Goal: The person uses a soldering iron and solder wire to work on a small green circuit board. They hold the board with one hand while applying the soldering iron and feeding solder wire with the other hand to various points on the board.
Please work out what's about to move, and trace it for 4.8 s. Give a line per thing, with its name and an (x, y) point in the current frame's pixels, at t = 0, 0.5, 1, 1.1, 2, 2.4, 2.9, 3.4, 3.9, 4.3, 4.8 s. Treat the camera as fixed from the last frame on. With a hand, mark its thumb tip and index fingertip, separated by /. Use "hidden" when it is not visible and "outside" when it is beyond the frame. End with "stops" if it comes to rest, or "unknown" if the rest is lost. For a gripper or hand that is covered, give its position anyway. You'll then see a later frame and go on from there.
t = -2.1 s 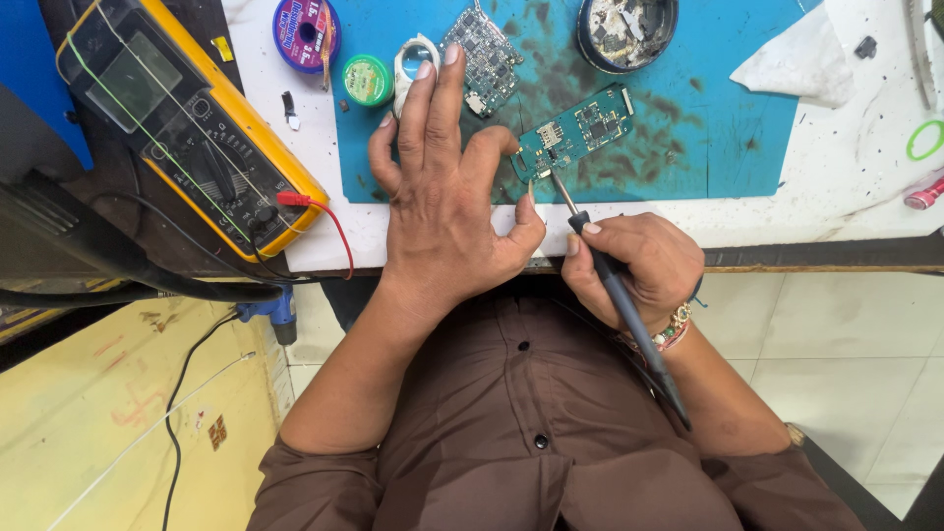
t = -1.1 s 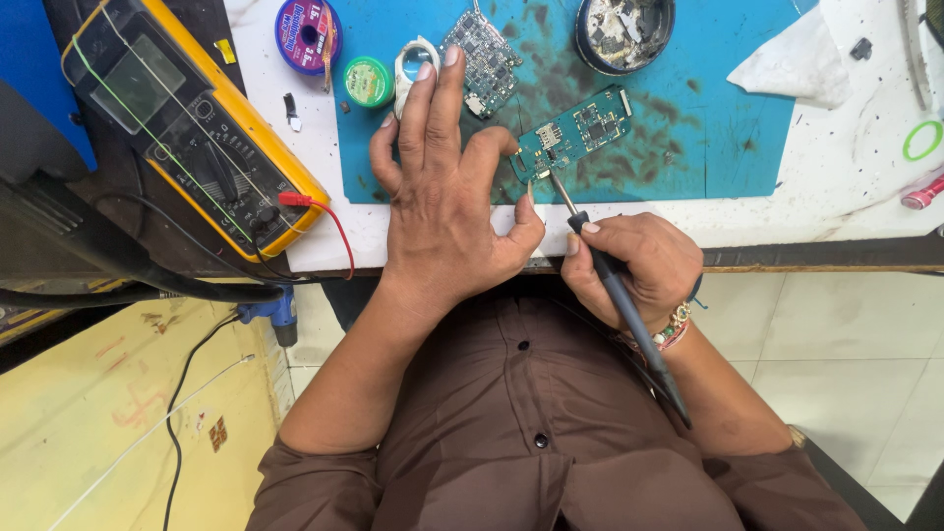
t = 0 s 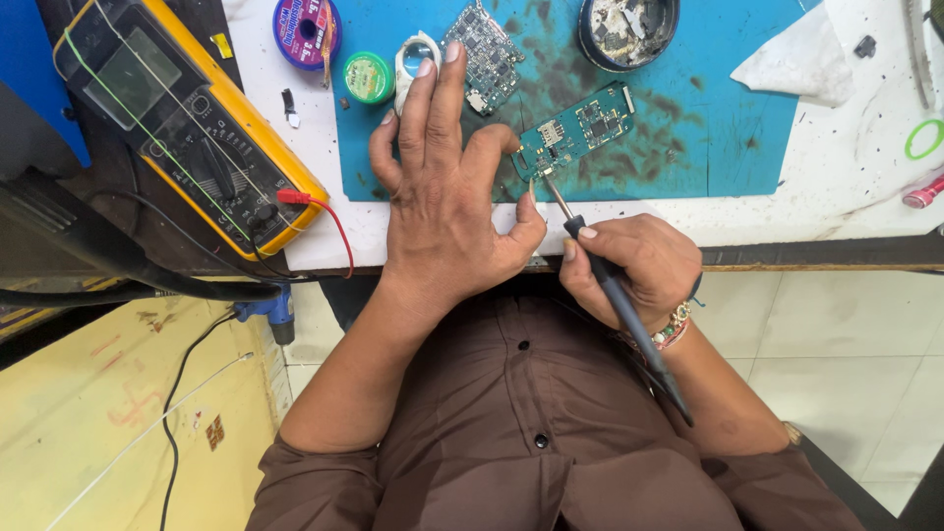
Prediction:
soldering iron with dark handle: (611, 285) (608, 287) (621, 291) (621, 292) (626, 290) (651, 292) (656, 296) (671, 286) (681, 264) (660, 266) (661, 275)
purple solder wire spool: (307, 30) (307, 30) (307, 30) (307, 30) (301, 33) (447, 207) (539, 255) (547, 289) (538, 283) stops
left hand: (524, 196)/(506, 152) (524, 197)/(505, 153) (527, 197)/(508, 152) (528, 196)/(510, 144) (303, 79)/outside (491, 243)/(421, 162) (569, 306)/(529, 219) (573, 333)/(546, 254) (561, 312)/(540, 250) (553, 309)/(535, 250) (556, 300)/(534, 254)
right hand: (572, 239)/(589, 233) (567, 240)/(585, 231) (588, 239)/(607, 238) (589, 240)/(608, 236) (589, 236)/(610, 234) (604, 254)/(621, 228) (582, 268)/(616, 253) (604, 253)/(645, 241) (633, 232)/(656, 212) (599, 249)/(625, 223) (605, 246)/(625, 230)

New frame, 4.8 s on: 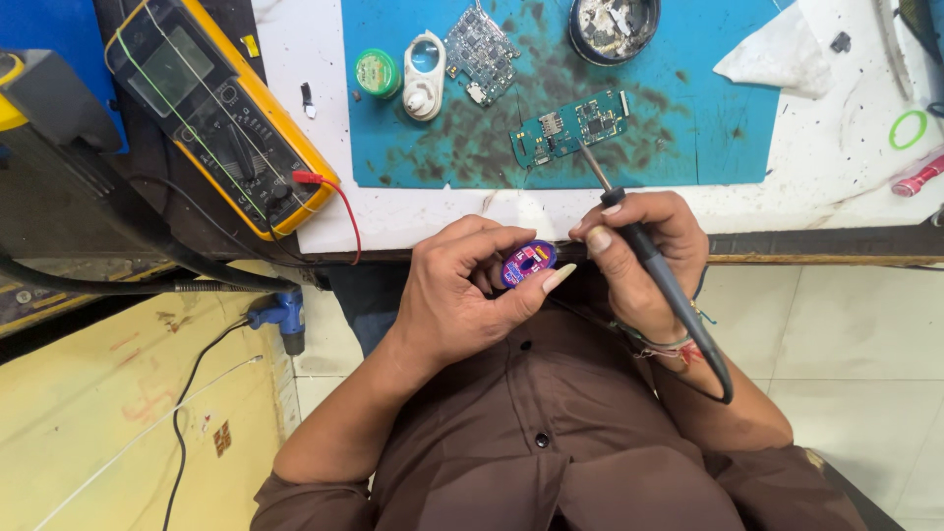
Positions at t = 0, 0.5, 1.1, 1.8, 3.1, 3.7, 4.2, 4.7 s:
soldering iron with dark handle: (651, 257) (646, 255) (632, 252) (615, 237) (600, 274) (596, 272) (595, 273) (584, 276)
purple solder wire spool: (528, 265) (526, 267) (525, 244) (536, 221) (510, 189) stops
left hand: (551, 281)/(530, 238) (547, 283)/(526, 240) (521, 251)/(525, 211) (545, 261)/(532, 205) (509, 205)/(521, 163) (506, 205)/(521, 163) (508, 206)/(520, 163) (515, 210)/(516, 165)
right hand: (597, 231)/(615, 215) (584, 240)/(607, 219) (582, 216)/(620, 208) (573, 191)/(602, 180) (562, 230)/(580, 221) (555, 227)/(573, 216) (553, 228)/(569, 217) (550, 233)/(559, 224)

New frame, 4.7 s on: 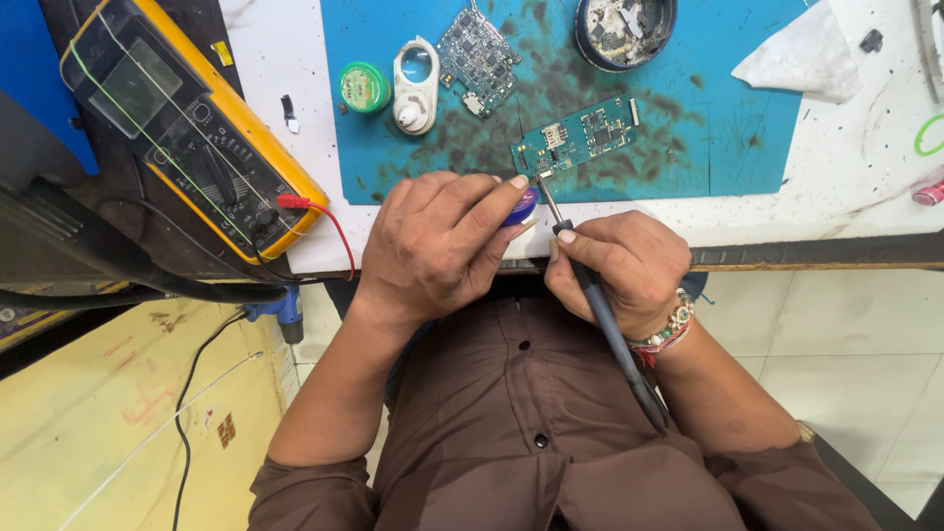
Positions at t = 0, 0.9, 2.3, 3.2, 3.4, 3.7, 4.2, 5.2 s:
left hand: (521, 225)/(522, 180) (510, 227)/(511, 193) stops

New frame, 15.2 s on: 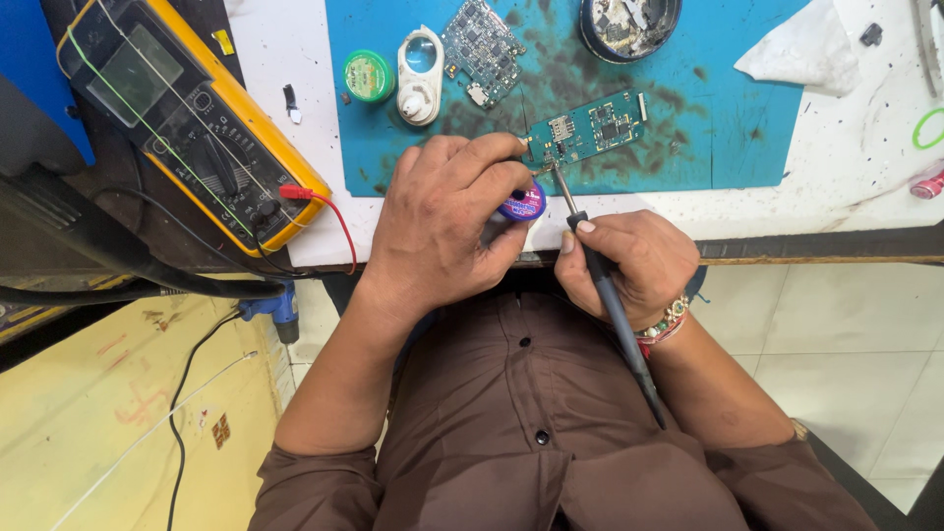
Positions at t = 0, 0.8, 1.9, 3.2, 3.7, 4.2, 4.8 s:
left hand: (523, 226)/(523, 181) (524, 226)/(524, 178) (527, 228)/(525, 179) (523, 224)/(525, 181) (524, 228)/(525, 179) (530, 218)/(517, 134) (539, 211)/(532, 129)

